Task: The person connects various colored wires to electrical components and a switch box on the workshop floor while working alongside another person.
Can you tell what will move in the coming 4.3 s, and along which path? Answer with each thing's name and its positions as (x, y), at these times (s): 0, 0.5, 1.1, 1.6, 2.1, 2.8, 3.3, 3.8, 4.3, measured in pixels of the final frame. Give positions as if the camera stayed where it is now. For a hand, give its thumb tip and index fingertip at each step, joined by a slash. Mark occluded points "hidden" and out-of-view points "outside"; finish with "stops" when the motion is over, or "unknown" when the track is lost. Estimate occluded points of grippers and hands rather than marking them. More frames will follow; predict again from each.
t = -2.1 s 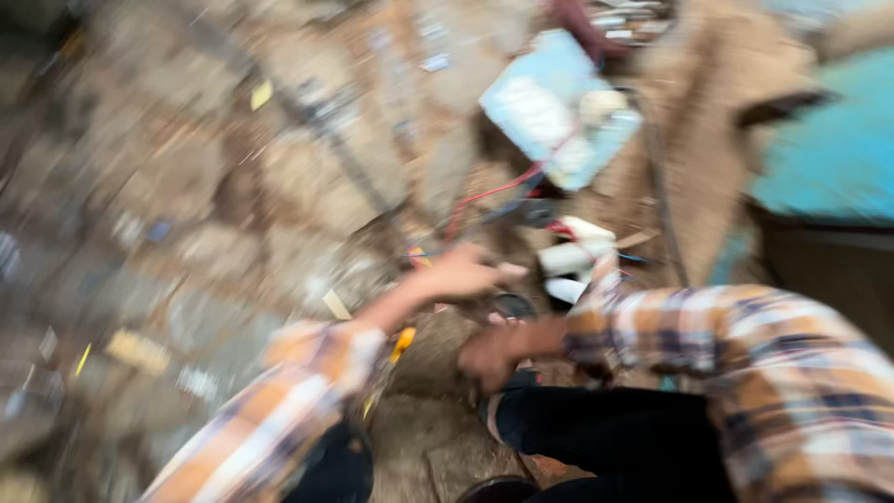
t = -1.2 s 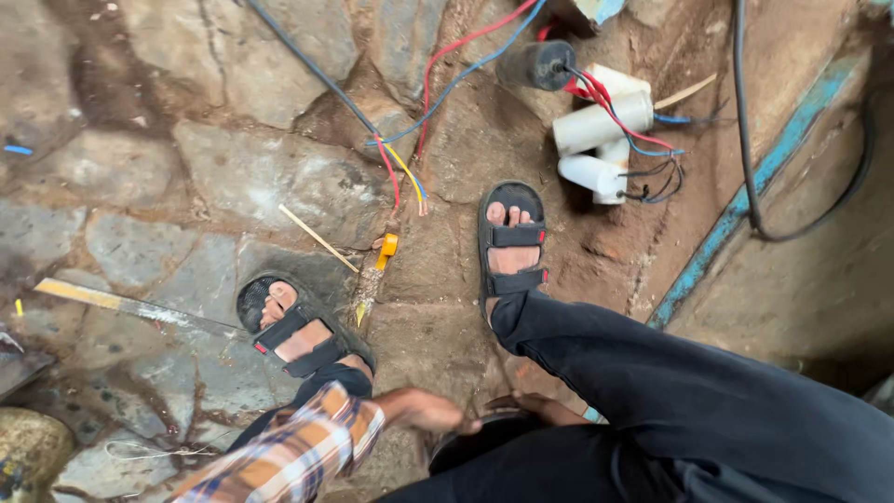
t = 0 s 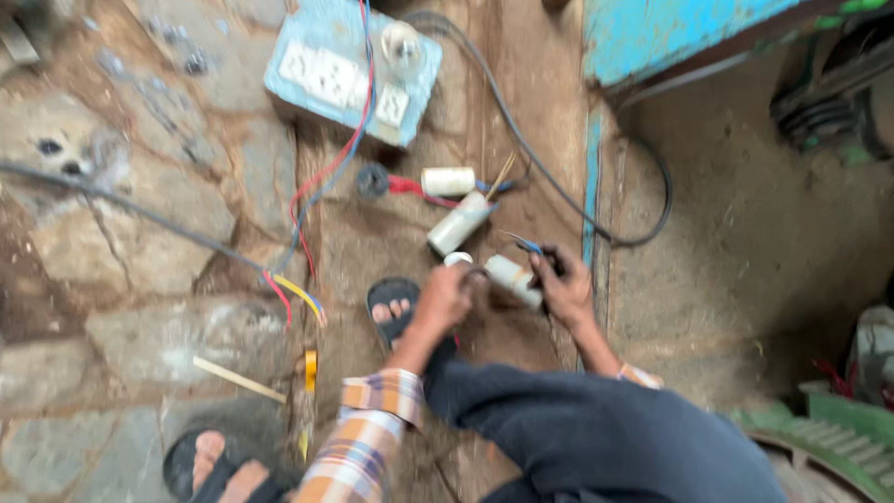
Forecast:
white cylindrical capacitor: (458, 261) (423, 301) (368, 363) hidden hidden hidden hidden hidden hidden
light grey capacitor with red band: (514, 279) (548, 276) (485, 273) stops
left hand: (484, 286)/(483, 274) (394, 336)/(389, 321) (364, 348)/(353, 335) (330, 372)/(326, 365) (344, 360)/(336, 353) (334, 358)/(335, 358) (330, 390)/(322, 391) (315, 425)/(305, 424) (315, 418)/(306, 416)
right hand: (538, 264)/(539, 255) (580, 232)/(567, 230) (448, 349)/(443, 330) (340, 381)/(334, 370) (348, 355)/(349, 352) (347, 351)/(350, 351) (351, 368)/(353, 364) (344, 415)/(342, 408) (334, 402)/(348, 397)

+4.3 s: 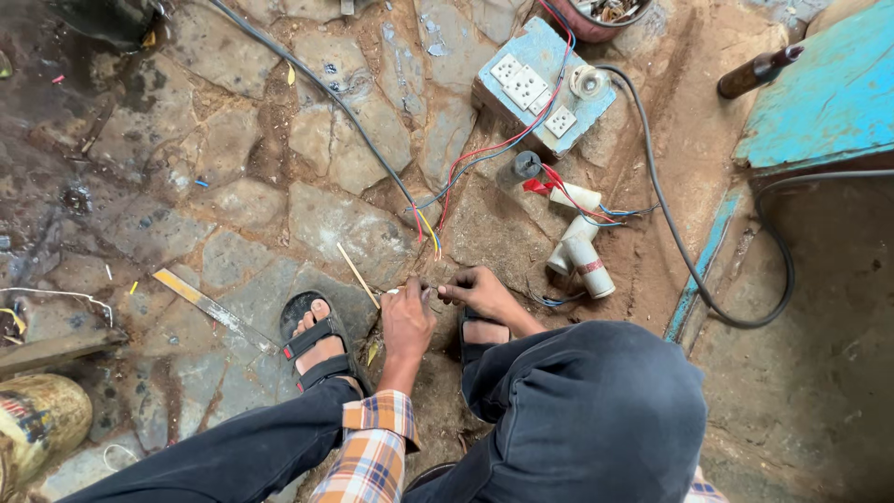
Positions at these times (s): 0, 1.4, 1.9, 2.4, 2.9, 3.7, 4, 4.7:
white cylindrical capacitor: hidden (328, 238) (301, 239) (307, 211) (309, 220) (361, 239) stops
grey cable with red, yellow and blue wire ends: (335, 99) (324, 89) (317, 86) (324, 86) (331, 90) (343, 91) stops
red and blue wire pair: (475, 156) (469, 147) (472, 134) (474, 146) stops
left hand: (425, 292)/(419, 287) (403, 236)/(395, 238) (376, 235)/(368, 230) (367, 219)/(366, 221) (364, 244)/(369, 236) (423, 247)/(417, 247) (427, 251)/(421, 248) (419, 252)/(421, 242)
right hand: (441, 291)/(447, 296) (430, 187)/(428, 196) (405, 193)/(438, 199) (428, 195)/(433, 196) (409, 266)/(423, 264) (431, 262)/(430, 260) (435, 259)/(431, 259) (437, 254)/(429, 259)

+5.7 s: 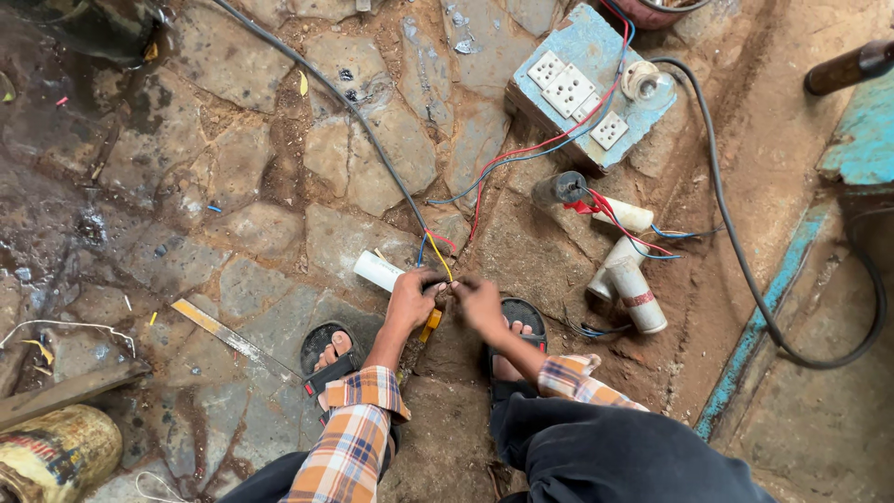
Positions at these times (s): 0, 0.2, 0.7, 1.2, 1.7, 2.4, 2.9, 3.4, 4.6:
left hand: (440, 289)/(446, 276) (436, 278)/(431, 271) (418, 255)/(421, 250) (424, 251)/(429, 246) (417, 271)/(410, 271) (432, 287)/(431, 280) (439, 294)/(443, 279) stops
right hand: (456, 284)/(459, 283) (456, 280)/(448, 284) (423, 277)/(443, 283) (427, 277)/(443, 281) (470, 273)/(474, 268) (452, 288)/(450, 280) (456, 289)/(461, 273) (461, 285)/(458, 268) (453, 295)/(457, 292)

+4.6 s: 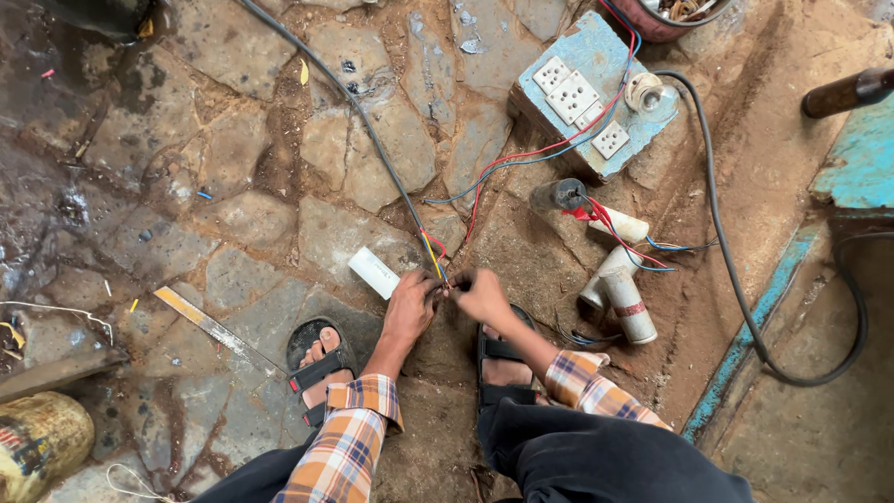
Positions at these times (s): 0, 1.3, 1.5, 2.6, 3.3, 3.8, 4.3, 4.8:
white cylindrical capacitor: (374, 272) (362, 273) (360, 270) (369, 250) stops
cream capacitor with blue leads: (619, 225) (619, 225) (619, 225) (619, 225) (619, 225) (713, 221) (547, 288) (488, 283)
grey cable with red, yellow and blue wire ends: (356, 108) (357, 98) (365, 92) (366, 72) stops
left hand: (434, 294)/(440, 283) (419, 286)/(417, 267) (409, 270)/(411, 256) (425, 250)/(421, 242) (506, 292)/(508, 282) (531, 289)/(533, 279) (565, 285)/(565, 272) (494, 273)/(490, 266)
right hand: (448, 297)/(451, 294) (450, 278)/(452, 272) (450, 260)/(457, 270) (545, 273)/(545, 274) (708, 240)/(699, 245) (767, 227)/(770, 228) (583, 302)/(583, 288) (509, 284)/(509, 276)

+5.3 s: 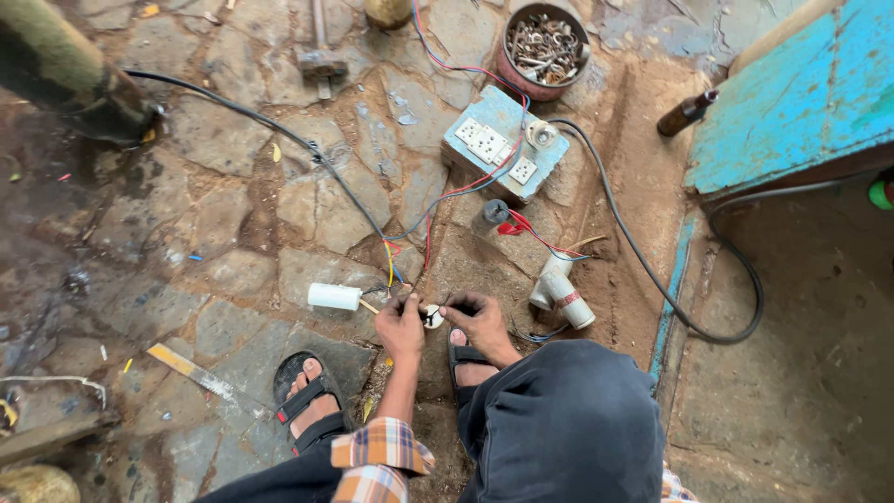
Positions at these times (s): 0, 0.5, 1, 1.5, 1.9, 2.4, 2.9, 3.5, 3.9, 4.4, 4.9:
cream capacitor with blue leads: (432, 316) (415, 358) (398, 402) (395, 379) (394, 373) (393, 374) (364, 381) (386, 349) (387, 354) stops
left hand: (419, 294)/(422, 298) (392, 359)/(385, 358) (378, 338)/(377, 340) (392, 309)/(382, 306) (391, 296)/(380, 296) (392, 299)/(383, 298) (389, 302)/(380, 303) (372, 307)/(371, 300) (366, 314)/(368, 310) (374, 306)/(373, 304) (379, 301)/(379, 293)
right hand: (442, 310)/(444, 307) (415, 351)/(407, 352) (416, 369)/(414, 359) (414, 301)/(417, 289) (414, 302)/(407, 278) (403, 293)/(403, 303) (405, 295)/(411, 295) (379, 297)/(378, 288) (382, 299)/(396, 293) (384, 299)/(391, 293) (387, 298)/(389, 289)

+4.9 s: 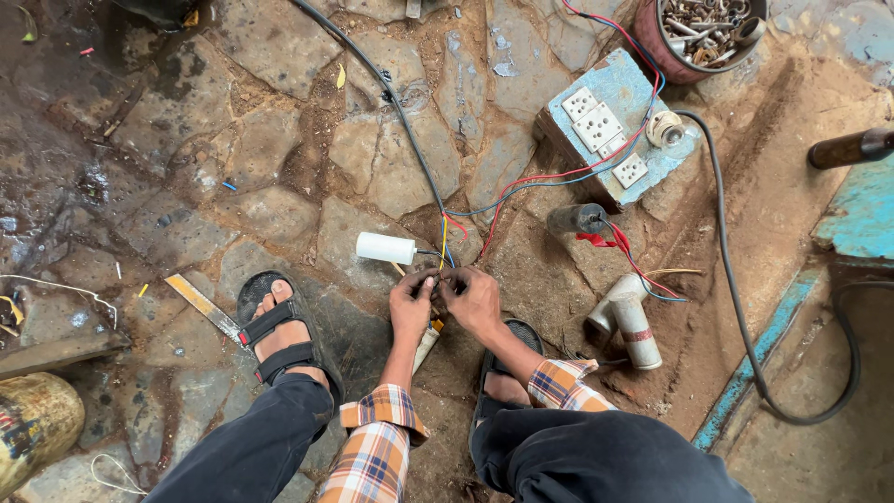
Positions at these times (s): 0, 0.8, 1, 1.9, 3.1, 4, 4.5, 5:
cream capacitor with blue leads: (425, 347) (426, 343) (426, 343) (427, 340) (421, 372) (421, 372) (421, 372) hidden
dark grey capacitor with red tape and leads: (577, 219) (577, 219) (577, 219) (577, 219) (541, 295) (514, 303) (414, 289) (317, 275)
left hand: (430, 280)/(433, 271) (433, 284)/(435, 272) (433, 284)/(434, 273) (412, 269)/(407, 266) (564, 288)/(557, 269) (501, 262)/(498, 259) (349, 245)/(348, 242) (445, 289)/(441, 284)
right hand: (444, 285)/(447, 274) (444, 283)/(451, 283) (440, 286)/(454, 282) (465, 277)/(467, 272) (558, 293)/(562, 287) (592, 296)/(594, 287) (449, 335)/(442, 329) (486, 284)/(489, 271)

